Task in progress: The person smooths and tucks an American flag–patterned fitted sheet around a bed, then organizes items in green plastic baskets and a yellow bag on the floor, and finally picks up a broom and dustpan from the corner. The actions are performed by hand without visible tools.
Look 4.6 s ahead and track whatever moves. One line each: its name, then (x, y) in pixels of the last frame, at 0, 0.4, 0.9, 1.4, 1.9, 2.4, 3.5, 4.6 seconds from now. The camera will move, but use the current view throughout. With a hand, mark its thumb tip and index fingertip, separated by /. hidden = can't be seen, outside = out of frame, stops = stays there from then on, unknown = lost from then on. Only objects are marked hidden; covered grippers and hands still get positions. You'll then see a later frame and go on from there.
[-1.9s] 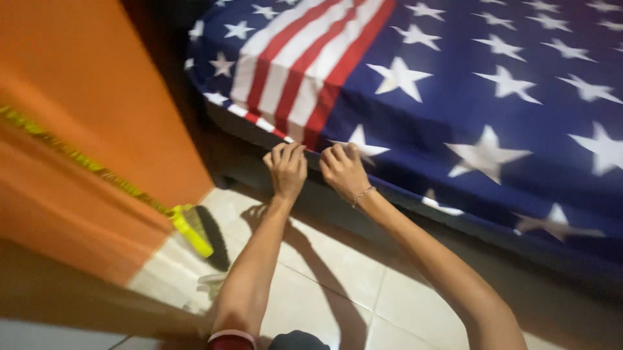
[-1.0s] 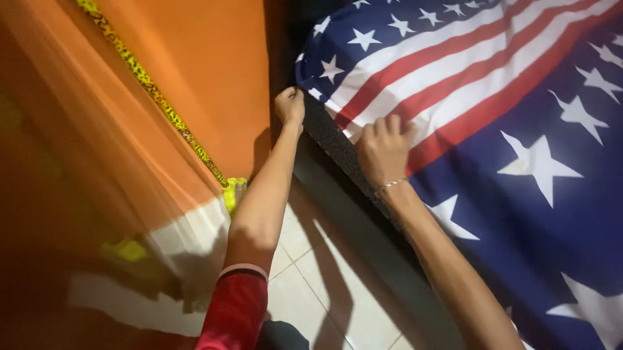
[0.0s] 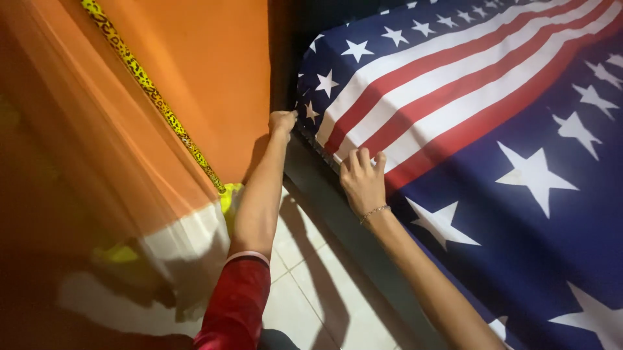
American flag fitted sheet: (496, 146) (509, 163) (592, 184) (588, 182) (572, 161) (611, 185) (587, 190) (598, 281)
left hand: (298, 114)/(296, 115) (295, 108)/(294, 107) (347, 115)/(345, 119) (344, 119)/(344, 124) (361, 144)/(359, 142) (377, 151)/(372, 148) (364, 161)/(360, 161) (455, 329)/(454, 332)
right hand: (346, 164)/(348, 167) (358, 172)/(362, 175) (394, 172)/(396, 176) (389, 177)/(390, 182) (413, 194)/(413, 189) (441, 213)/(437, 209) (432, 233)/(430, 233) outside

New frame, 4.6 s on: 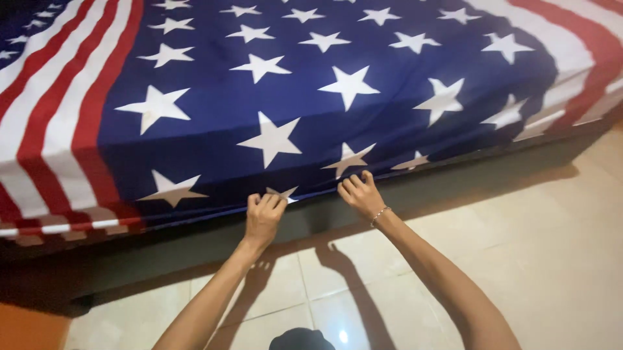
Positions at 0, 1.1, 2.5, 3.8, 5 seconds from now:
American flag fitted sheet: (282, 92) (366, 90) (310, 88) stops
left hand: (283, 199)/(285, 201) (366, 176)/(369, 172) (392, 82)/(382, 45) outside outside
right hand: (342, 182)/(343, 184) (435, 157)/(435, 159) (489, 77)/(491, 54) outside outside

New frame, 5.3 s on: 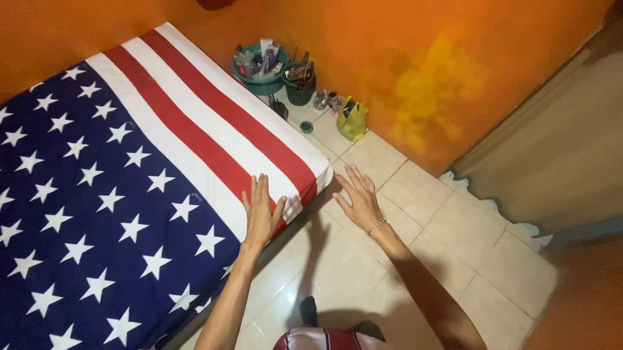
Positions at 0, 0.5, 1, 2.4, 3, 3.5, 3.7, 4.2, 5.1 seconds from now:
left hand: (286, 200)/(267, 178) (335, 141)/(315, 123) (353, 106)/(334, 93) (310, 28)/(296, 20) (276, 39)/(264, 34) (267, 71)/(260, 65) (270, 77)/(262, 70) (265, 100)/(259, 96) (266, 105)/(266, 106)
right hand: (334, 196)/(335, 177) (385, 126)/(382, 110) (390, 92)/(386, 80) (322, 9)/(317, 2) (282, 28)/(278, 24) (269, 65)/(266, 60) (270, 70)/(266, 66) (274, 88)/(273, 88) (277, 106)/(276, 105)

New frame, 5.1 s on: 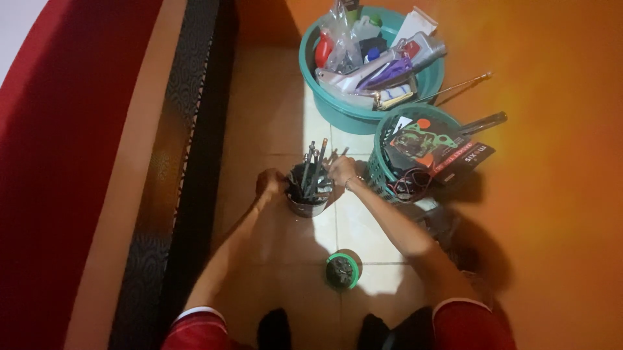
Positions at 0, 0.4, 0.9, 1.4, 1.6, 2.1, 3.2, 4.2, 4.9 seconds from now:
black can of tools: (309, 188) (315, 183) (320, 173) (334, 158) (332, 163) (335, 157) (343, 175) stops
small green cup of screws: (341, 271) (341, 271) (341, 271) (341, 271) (341, 271) (341, 271) (341, 271) (341, 271) (340, 302)
left hand: (285, 180)/(285, 181) (297, 180)/(292, 175) (300, 169)/(300, 164) (321, 176)/(309, 148) (320, 177)/(310, 154) (327, 175)/(317, 154) (317, 179)/(314, 142) (321, 222)/(326, 194) (326, 284)/(326, 284)
right hand: (324, 172)/(324, 169) (337, 165)/(336, 167) (346, 166)/(344, 170) (334, 178)/(336, 179) (337, 181)/(338, 181) (337, 177)/(338, 181) (332, 175)/(334, 155) (358, 216)/(356, 200) (359, 295)/(357, 292)

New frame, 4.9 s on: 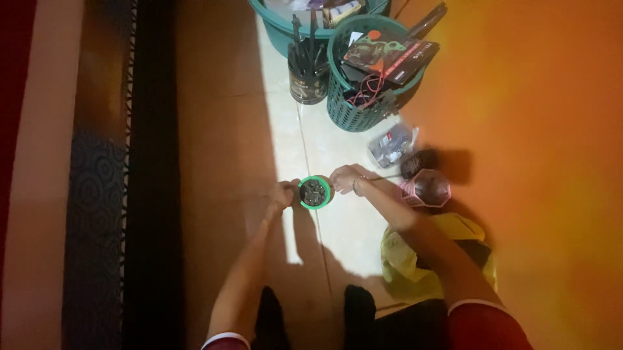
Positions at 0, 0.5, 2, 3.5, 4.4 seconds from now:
small green cup of screws: (313, 192) (317, 188) (315, 121) stops
clear plastic package with red label: (391, 145) (391, 145) (391, 145) (378, 173) (344, 186)
left hand: (299, 182)/(299, 182) (301, 184)/(301, 181) (282, 132)/(286, 127) (358, 167)/(361, 166) (324, 198)/(321, 194)
right hand: (329, 182)/(328, 182) (333, 179)/(328, 176) (318, 143)/(316, 138) (377, 192)/(377, 191) (348, 201)/(349, 200)

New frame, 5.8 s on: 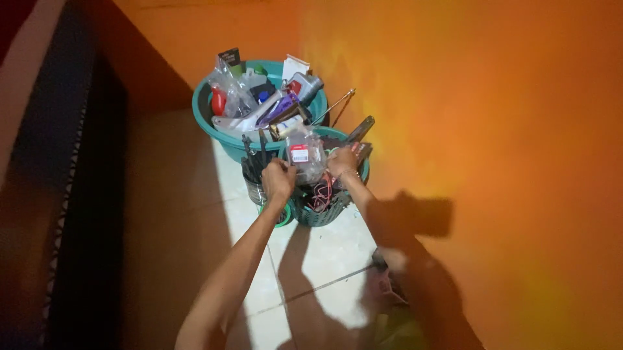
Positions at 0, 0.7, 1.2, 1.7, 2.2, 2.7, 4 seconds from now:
clear plastic package with red label: (305, 156) (328, 147) stops
pink octagonal holder: (387, 284) (387, 284) (387, 284) (407, 251) (393, 243) (370, 224) (370, 196)
small dark bottle: (381, 259) (381, 259) (381, 259) (381, 259) (381, 259) (381, 259) (391, 230)
black and red gasket pack: (346, 154) (344, 163) (374, 153) stops
left hand: (290, 169)/(288, 168) (294, 177)/(296, 174) (370, 237)/(374, 236) (390, 243)/(390, 237) (371, 236)/(373, 231) (351, 220)/(354, 214) (385, 225)/(385, 216)
right hand: (330, 159)/(328, 161) (354, 155)/(352, 154) (405, 230)/(406, 231) (420, 254)/(421, 256) (411, 241)/(407, 238) (386, 228)/(383, 224) (400, 230)/(400, 231)

